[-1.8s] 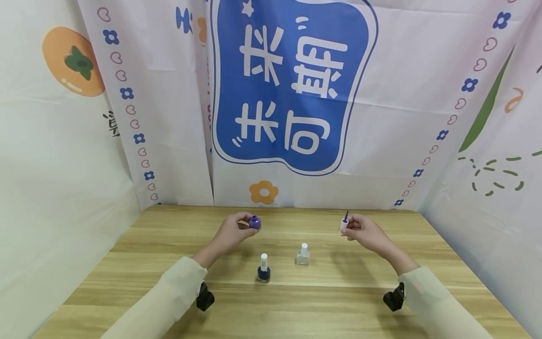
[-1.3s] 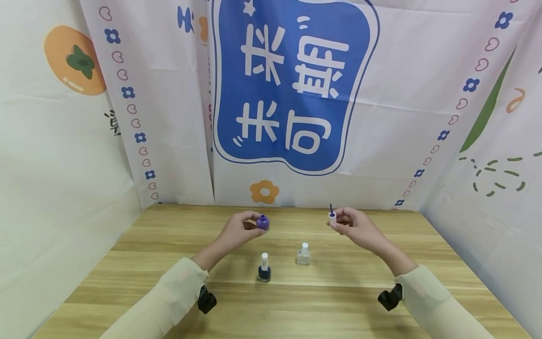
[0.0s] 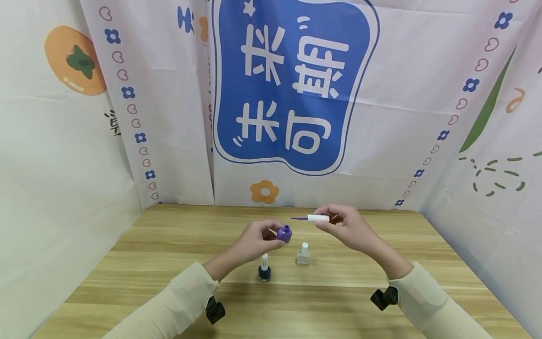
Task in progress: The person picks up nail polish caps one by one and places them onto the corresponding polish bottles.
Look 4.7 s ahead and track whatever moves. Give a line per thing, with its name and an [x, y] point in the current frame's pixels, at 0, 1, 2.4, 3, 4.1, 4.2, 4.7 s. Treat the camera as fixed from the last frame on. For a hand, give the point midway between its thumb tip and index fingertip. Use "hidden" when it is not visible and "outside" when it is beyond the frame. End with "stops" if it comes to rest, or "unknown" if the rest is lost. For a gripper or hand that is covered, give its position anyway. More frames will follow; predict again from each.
purple nail polish bottle: [285, 234] [286, 238] [290, 243] stops
white nail polish cap with brush: [318, 218] [315, 226] [300, 229] [299, 231] [299, 225] stops
left hand: [278, 238] [280, 242] [285, 246] stops
right hand: [307, 222] [304, 228] [289, 231] [290, 235] [289, 229] stops

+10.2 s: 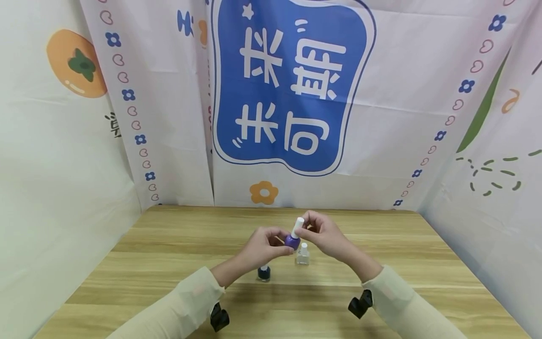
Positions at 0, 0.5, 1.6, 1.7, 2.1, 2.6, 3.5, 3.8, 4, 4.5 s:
purple nail polish bottle: [292, 242] [292, 241] [292, 243] [292, 243] [293, 241] [294, 242] [295, 243] [298, 242] [302, 243] [318, 249]
white nail polish cap with brush: [298, 226] [297, 225] [297, 227] [297, 227] [296, 226] [296, 227] [298, 227] [301, 226] [306, 228] [322, 233]
left hand: [287, 245] [286, 245] [287, 246] [287, 246] [287, 245] [287, 245] [289, 246] [293, 245] [297, 245] [313, 251]
right hand: [289, 230] [288, 228] [289, 232] [289, 232] [287, 227] [285, 231] [287, 231] [293, 230] [298, 232] [313, 237]

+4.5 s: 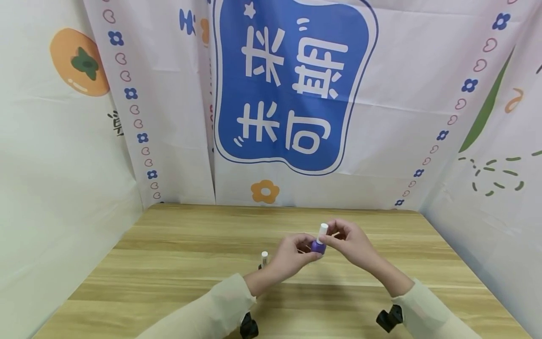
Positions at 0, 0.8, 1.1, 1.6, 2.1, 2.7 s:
purple nail polish bottle: [318, 248] [332, 260] [332, 262] [333, 267] [334, 269] hidden
white nail polish cap with brush: [323, 232] [336, 246] [336, 250] [337, 254] [336, 257] hidden
left hand: [314, 249] [326, 260] [326, 264] [326, 269] [326, 272] unknown
right hand: [314, 236] [327, 250] [327, 253] [327, 257] [326, 259] unknown

